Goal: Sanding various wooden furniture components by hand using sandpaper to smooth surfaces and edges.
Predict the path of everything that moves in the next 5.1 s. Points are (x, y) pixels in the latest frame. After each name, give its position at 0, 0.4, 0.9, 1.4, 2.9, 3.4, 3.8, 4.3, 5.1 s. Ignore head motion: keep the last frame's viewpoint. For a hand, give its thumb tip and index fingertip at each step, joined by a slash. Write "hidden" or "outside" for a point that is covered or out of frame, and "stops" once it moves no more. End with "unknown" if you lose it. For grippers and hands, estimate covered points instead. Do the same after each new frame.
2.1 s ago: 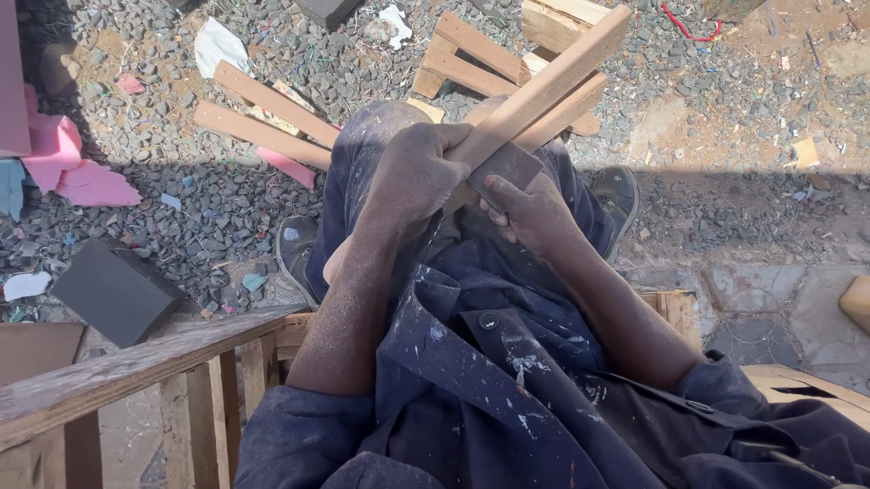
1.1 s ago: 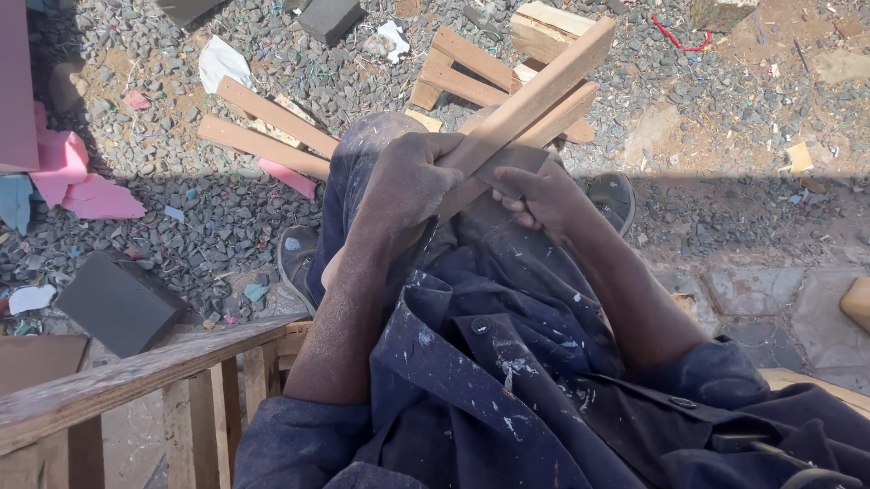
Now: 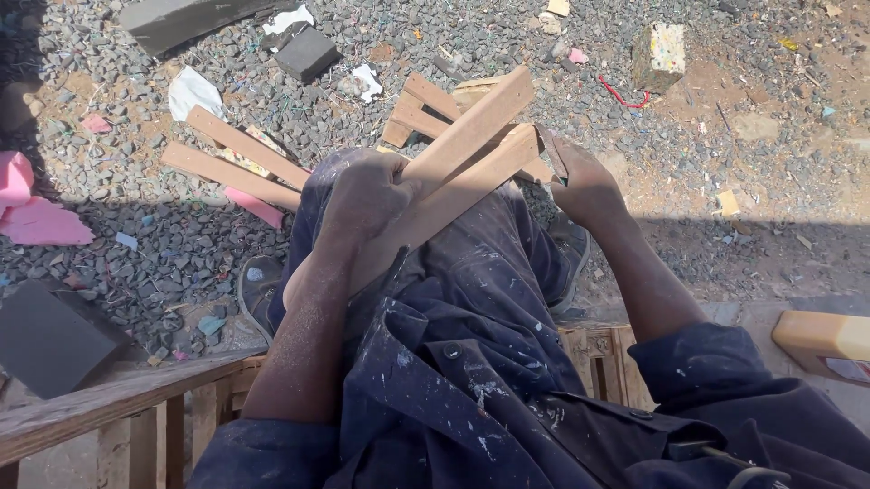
folded dark sandpaper: (549, 152) (484, 179) (524, 147) (495, 152) (436, 211) (484, 162) (493, 156) (455, 191) (460, 192)
right hand: (560, 178)/(555, 138) (512, 206)/(489, 180) (531, 175)/(531, 141) (502, 187)/(496, 154) (452, 237)/(439, 215) (495, 166)/(492, 168) (506, 160)/(498, 164) (456, 205)/(450, 192) (474, 200)/(455, 191)

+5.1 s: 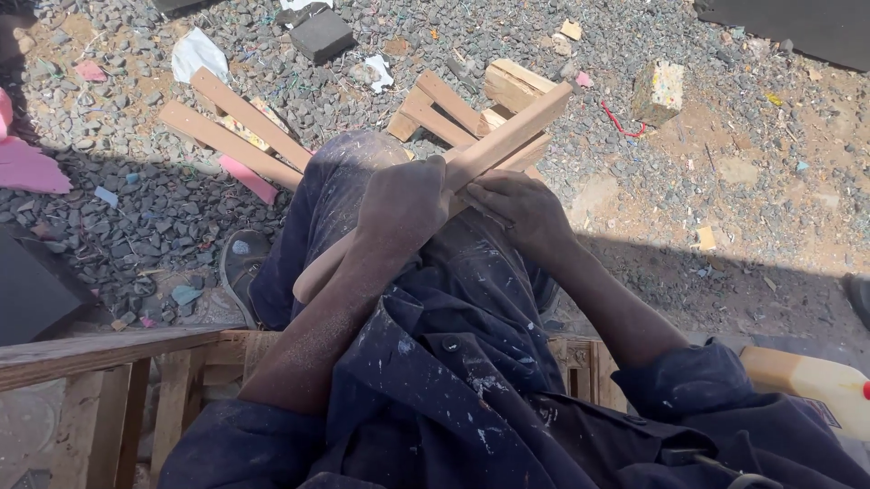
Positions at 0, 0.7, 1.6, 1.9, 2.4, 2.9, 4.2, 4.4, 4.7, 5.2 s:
forked wooden furniture leg: (455, 179) (454, 174) (433, 183) (430, 181) (421, 182) (432, 182) (449, 168) (454, 168) (449, 173) (450, 179)
folded dark sandpaper: (473, 194) (481, 196) (462, 195) (602, 152) (528, 185) (523, 183) (458, 213) (467, 195) (459, 221) (459, 216)
left hand: (437, 183)/(428, 192) (441, 177)/(433, 189) (431, 159)/(401, 173) (420, 150)/(401, 161) (405, 148)/(392, 162) (416, 158)/(408, 166) (433, 155)/(431, 176) (439, 158)/(438, 181) (431, 157)/(431, 183) (434, 156)/(428, 188)
right hand: (486, 204)/(468, 192) (470, 202)/(468, 190) (477, 221)/(456, 205) (598, 164)/(607, 146) (543, 188)/(553, 179) (535, 168)/(558, 160) (464, 201)/(465, 207) (476, 178)/(478, 180) (460, 212)/(461, 211) (457, 204)/(461, 208)

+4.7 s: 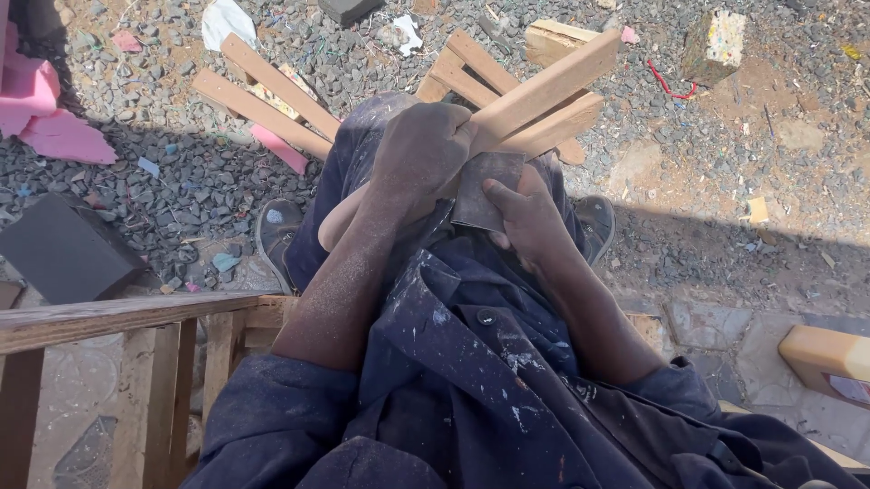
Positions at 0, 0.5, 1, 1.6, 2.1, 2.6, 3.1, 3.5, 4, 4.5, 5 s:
forked wooden furniture leg: (477, 139) (478, 144) (464, 158) (478, 147) (461, 158) stops
folded dark sandpaper: (487, 190) (487, 185) (537, 186) (578, 193) (524, 144) (498, 147) (520, 129) (495, 146) (455, 188) (466, 147) (514, 120)
left hand: (457, 121)/(457, 150) (461, 119)/(454, 155) (444, 170)/(440, 162) (457, 183)/(465, 181) (428, 138)/(426, 137) (439, 135)/(438, 136) (443, 137)/(438, 141) (429, 115)/(430, 133) (426, 115)/(426, 132) (420, 109)/(422, 127) (413, 110)/(414, 117)
right hand: (488, 181)/(489, 180) (485, 172)/(489, 177) (544, 174)/(541, 184) (577, 183)/(575, 176) (547, 155)/(526, 138) (513, 157)/(494, 153) (535, 142)/(531, 144) (508, 148)/(505, 157) (471, 200)/(445, 180) (476, 177)/(470, 148) (508, 142)/(505, 115)

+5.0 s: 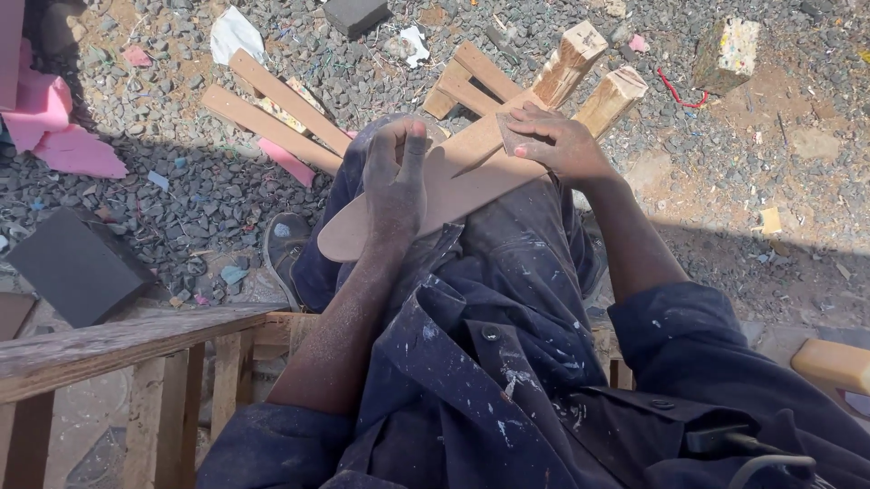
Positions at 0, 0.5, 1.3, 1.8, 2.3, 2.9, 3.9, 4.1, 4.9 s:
folded dark sandpaper: (519, 132) (455, 159) (508, 129) (501, 139) (514, 125) (505, 134) (547, 147) (502, 174) (522, 154)
left hand: (416, 126)/(418, 132) (431, 130)/(428, 144) (429, 136)/(431, 149) (438, 147)/(435, 146) (440, 146)/(436, 146) (440, 155)/(433, 147) (440, 146)/(442, 152) stops
right hand: (513, 154)/(510, 127) (446, 187)/(445, 151) (511, 151)/(515, 115) (490, 162)/(512, 117) (496, 146)/(527, 109) (488, 153)/(514, 120) (555, 151)/(552, 154) (514, 178)/(500, 180) (534, 158)/(538, 160)

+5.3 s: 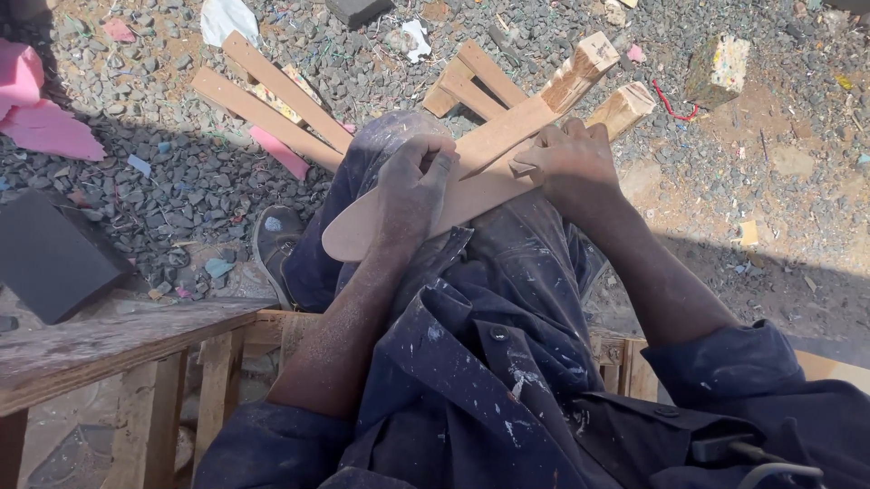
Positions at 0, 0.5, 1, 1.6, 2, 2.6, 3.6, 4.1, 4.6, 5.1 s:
forked wooden furniture leg: (472, 173) (465, 168) (473, 173) (490, 151) (514, 139) (539, 70) (498, 61) (497, 80) (526, 64) (510, 24)
folded dark sandpaper: (525, 163) (459, 201) (507, 182) (482, 200) (577, 177) (626, 54) (534, 80) (524, 78) (591, 30) (570, 34)
left hand: (447, 151)/(450, 153) (438, 145)/(444, 146) (444, 159)/(444, 152) (481, 150)/(462, 142) (525, 121)/(519, 108) (536, 66)/(531, 54) (486, 114)/(499, 78) (510, 110)/(507, 79) (487, 126)/(495, 100) (448, 75)/(438, 47)
right hand: (534, 172)/(536, 174) (471, 218)/(459, 200) (517, 185)/(511, 189) (505, 217)/(483, 190) (600, 191)/(594, 185) (627, 42)/(644, 63) (545, 29)/(556, 50) (541, 50)/(529, 52) (626, 9)/(598, 3) (604, 14)/(578, 0)

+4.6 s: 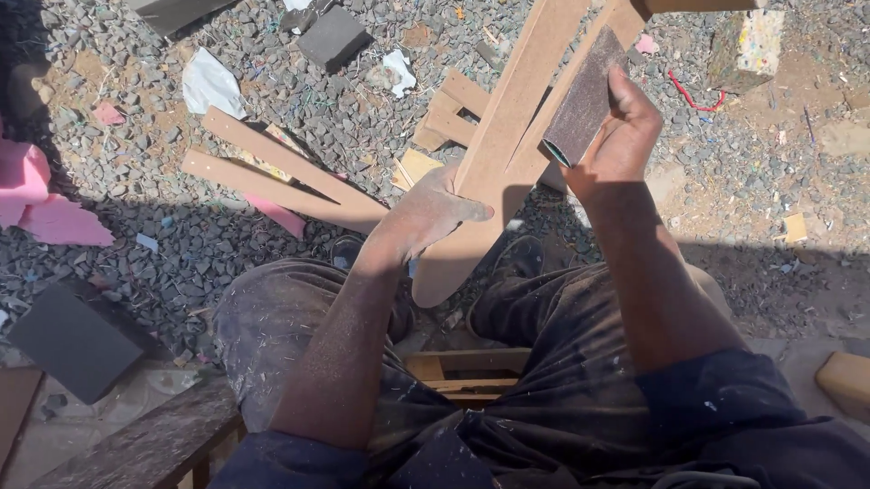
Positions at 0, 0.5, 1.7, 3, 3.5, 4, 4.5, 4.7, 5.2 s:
forked wooden furniture leg: (517, 143) (492, 119) (424, 225) (378, 231) (359, 238) (389, 239) (394, 229) (406, 235) (406, 237)
folded dark sandpaper: (585, 98) (560, 114) (537, 221) (428, 217) (473, 200) (473, 187) (473, 189) (474, 197) (458, 224)
left hand: (482, 215)/(489, 177) (432, 178)/(419, 150) (392, 271)/(373, 234) (359, 261)/(338, 249) (356, 256)/(328, 250) (377, 240)/(360, 283) (383, 239)/(348, 254) (403, 252)/(363, 262) (415, 254)/(367, 254)
right hand: (620, 77)/(590, 68) (595, 95)/(564, 78) (529, 236)/(527, 209) (453, 218)/(423, 217) (477, 200)/(474, 182) (495, 183)/(473, 191) (487, 196)/(477, 206) (480, 199)/(463, 217) (437, 235)/(435, 241)

